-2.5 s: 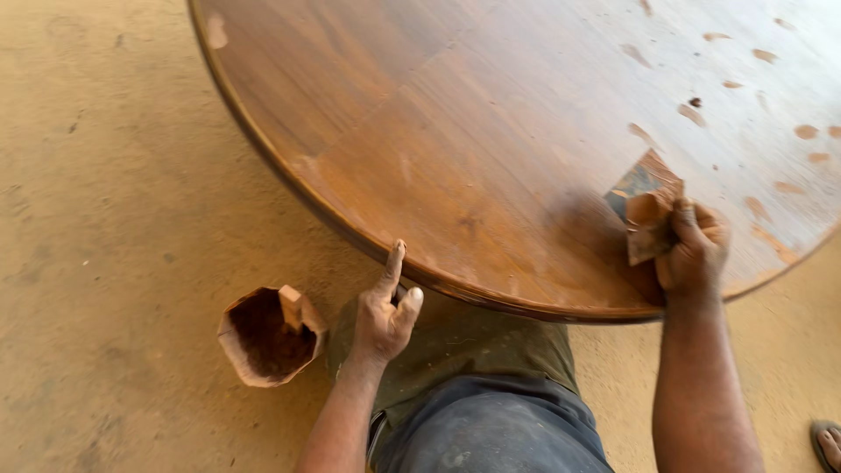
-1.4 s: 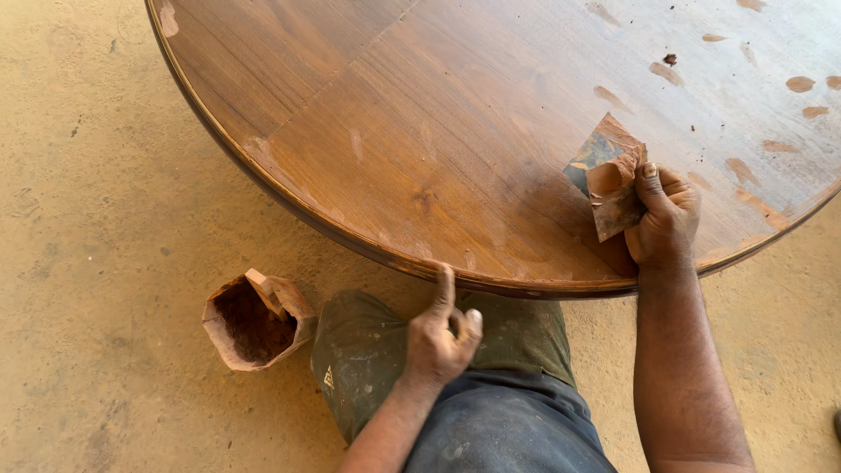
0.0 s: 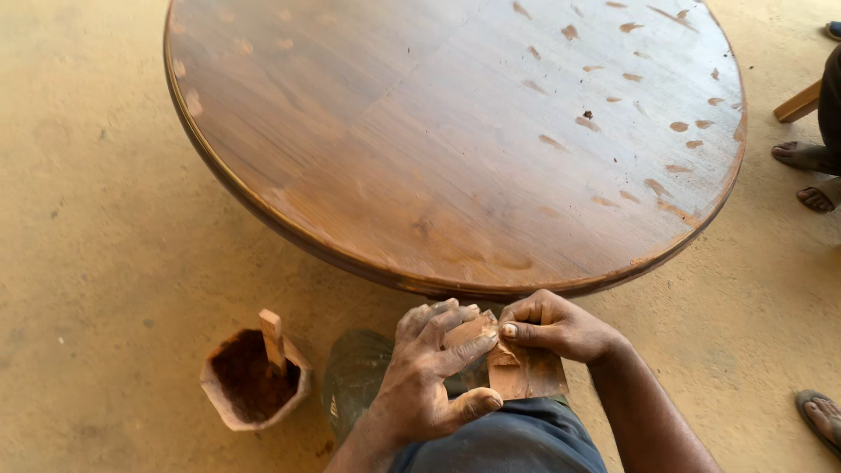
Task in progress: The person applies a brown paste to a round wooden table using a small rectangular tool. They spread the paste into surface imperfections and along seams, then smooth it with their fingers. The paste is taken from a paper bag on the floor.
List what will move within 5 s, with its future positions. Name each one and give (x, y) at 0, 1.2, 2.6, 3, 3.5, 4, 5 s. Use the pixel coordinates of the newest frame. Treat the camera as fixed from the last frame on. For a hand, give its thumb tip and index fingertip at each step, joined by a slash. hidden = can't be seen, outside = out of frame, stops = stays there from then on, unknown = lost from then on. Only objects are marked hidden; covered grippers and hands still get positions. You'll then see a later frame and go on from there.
metal scraper blades with brown paste: (510, 359) (533, 198) (490, 140) stops
left hand: (501, 403)/(490, 336) (401, 278)/(391, 267) (411, 196)/(423, 194) (365, 185)/(376, 175) (364, 174)/(377, 169) (393, 181)/(403, 175) (450, 195)/(462, 192)
right hand: (505, 330)/(514, 349) (561, 182)/(547, 187) (512, 128)/(501, 134) (513, 125)/(503, 130) stops

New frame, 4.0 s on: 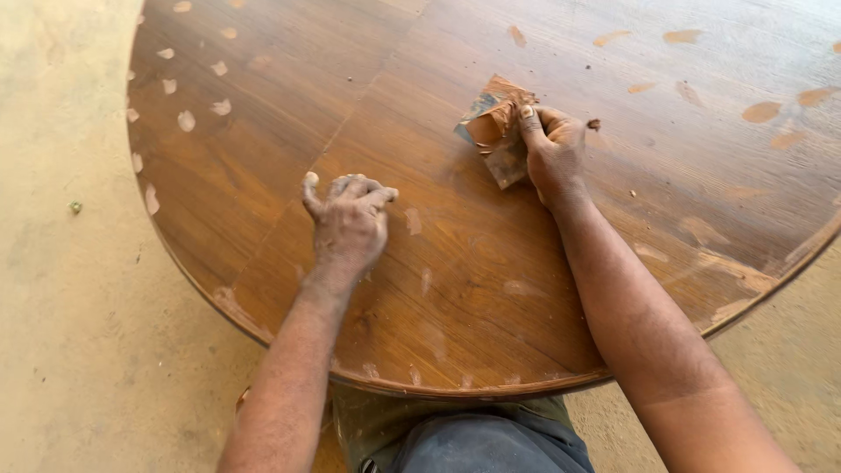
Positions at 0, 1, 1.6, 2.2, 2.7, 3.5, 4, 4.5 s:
metal scraper blades with brown paste: (495, 130) (494, 134) (494, 137) (493, 140) (495, 140) (494, 141) (494, 146) (491, 151)
left hand: (379, 209)/(391, 198) (446, 215)/(462, 208) (354, 143)/(370, 129) (361, 153)/(372, 156) (407, 137)/(425, 120) (411, 156)/(423, 160) (369, 92)/(389, 76) (378, 71)/(398, 70)
right hand: (526, 109)/(512, 116) (523, 112)/(510, 124) (520, 116)/(509, 126) (521, 120)/(509, 129) (526, 119)/(511, 127) (525, 120)/(510, 126) (524, 127)/(511, 132) (522, 132)/(511, 138)

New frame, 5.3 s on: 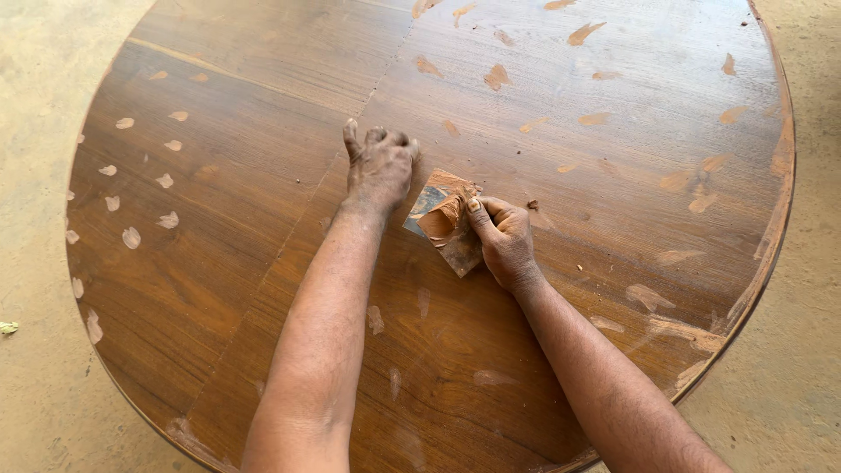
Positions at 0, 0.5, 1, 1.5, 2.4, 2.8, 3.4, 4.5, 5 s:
metal scraper blades with brown paste: (444, 222) (440, 221) (437, 208) (677, 140) (630, 160) (639, 156) (572, 201) (463, 305) (482, 178)
left hand: (395, 164)/(415, 151) (395, 187)/(397, 194) (362, 339)/(339, 302) (310, 436)/(279, 411) (354, 427)/(329, 402) (388, 447)/(370, 405) (412, 424)/(388, 390) (389, 457)/(377, 429) (208, 364)/(225, 353)
right hand: (471, 202)/(458, 206) (466, 204)/(454, 213) (465, 192)/(452, 199) (723, 139)/(703, 142) (674, 145)/(656, 154) (681, 142)/(665, 149) (598, 178)/(586, 183) (470, 275)/(472, 293) (510, 164)/(507, 178)

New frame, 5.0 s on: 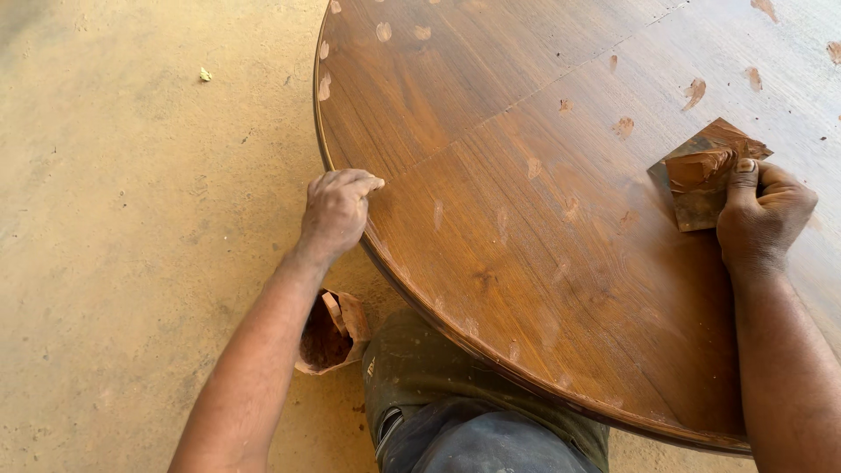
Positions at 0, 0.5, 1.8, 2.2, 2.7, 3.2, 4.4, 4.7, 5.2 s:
left hand: (364, 189)/(378, 189) (358, 190)/(378, 189) (354, 188)/(366, 196) (383, 165)/(401, 171) (386, 164)/(405, 170) (382, 163)/(402, 167) (413, 151)/(439, 152) (389, 168)/(405, 171) (384, 173)/(396, 178)

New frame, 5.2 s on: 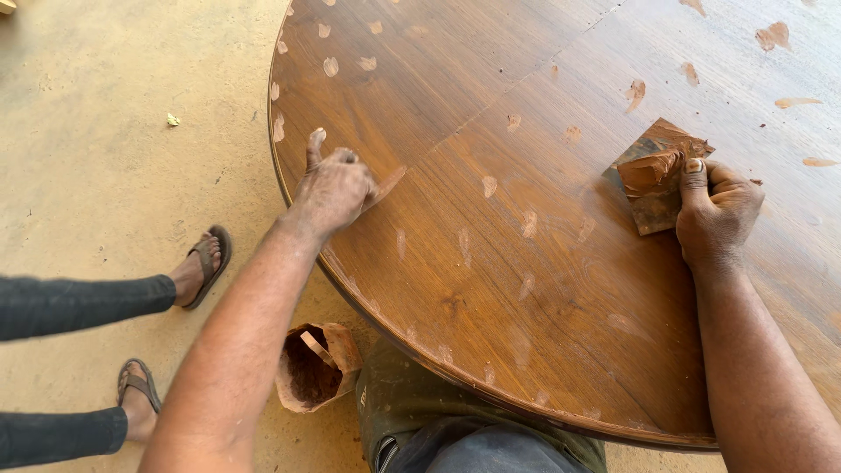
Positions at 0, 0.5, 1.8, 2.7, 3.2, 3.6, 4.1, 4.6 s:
metal scraper blades with brown paste: (656, 175) (661, 177) (668, 168) (542, 271) (554, 263) (792, 135) (768, 137) (764, 138)
left hand: (354, 199)/(368, 203) (361, 196)/(378, 202) (302, 247)/(322, 237) (514, 322)/(499, 271) (533, 335)/(516, 305) (438, 214)/(427, 215) (414, 149)/(422, 157) (381, 179)/(393, 185)
right hand: (692, 161)/(682, 172) (699, 165)/(684, 176) (703, 158)/(686, 168) (561, 248)/(551, 258) (577, 240)/(568, 251) outside/(827, 147) (819, 135)/(788, 155) (819, 134)/(787, 155)

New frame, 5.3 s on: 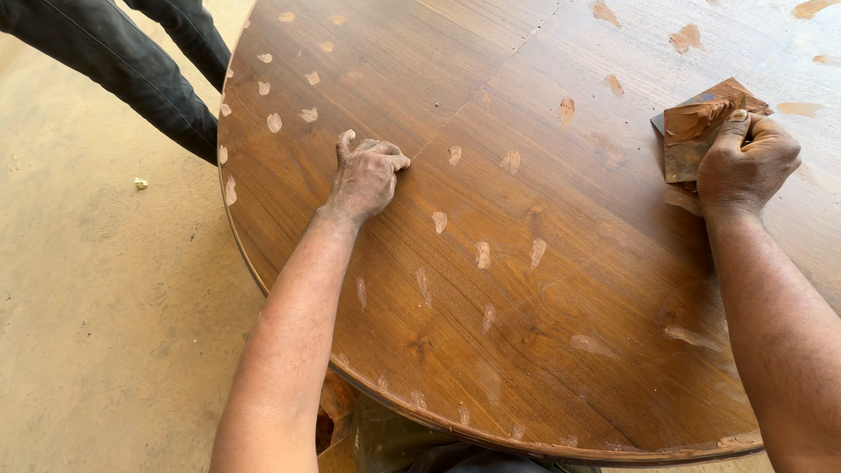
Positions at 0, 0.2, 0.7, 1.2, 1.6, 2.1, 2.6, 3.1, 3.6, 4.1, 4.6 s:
left hand: (384, 163)/(404, 168) (383, 172)/(402, 176) (360, 196)/(376, 201) (380, 184)/(389, 193) (364, 177)/(379, 185) (365, 191)/(382, 188) (359, 203)/(371, 200) (348, 198)/(371, 198) (373, 177)/(391, 174) (374, 177)/(388, 178) (390, 178)/(397, 179)

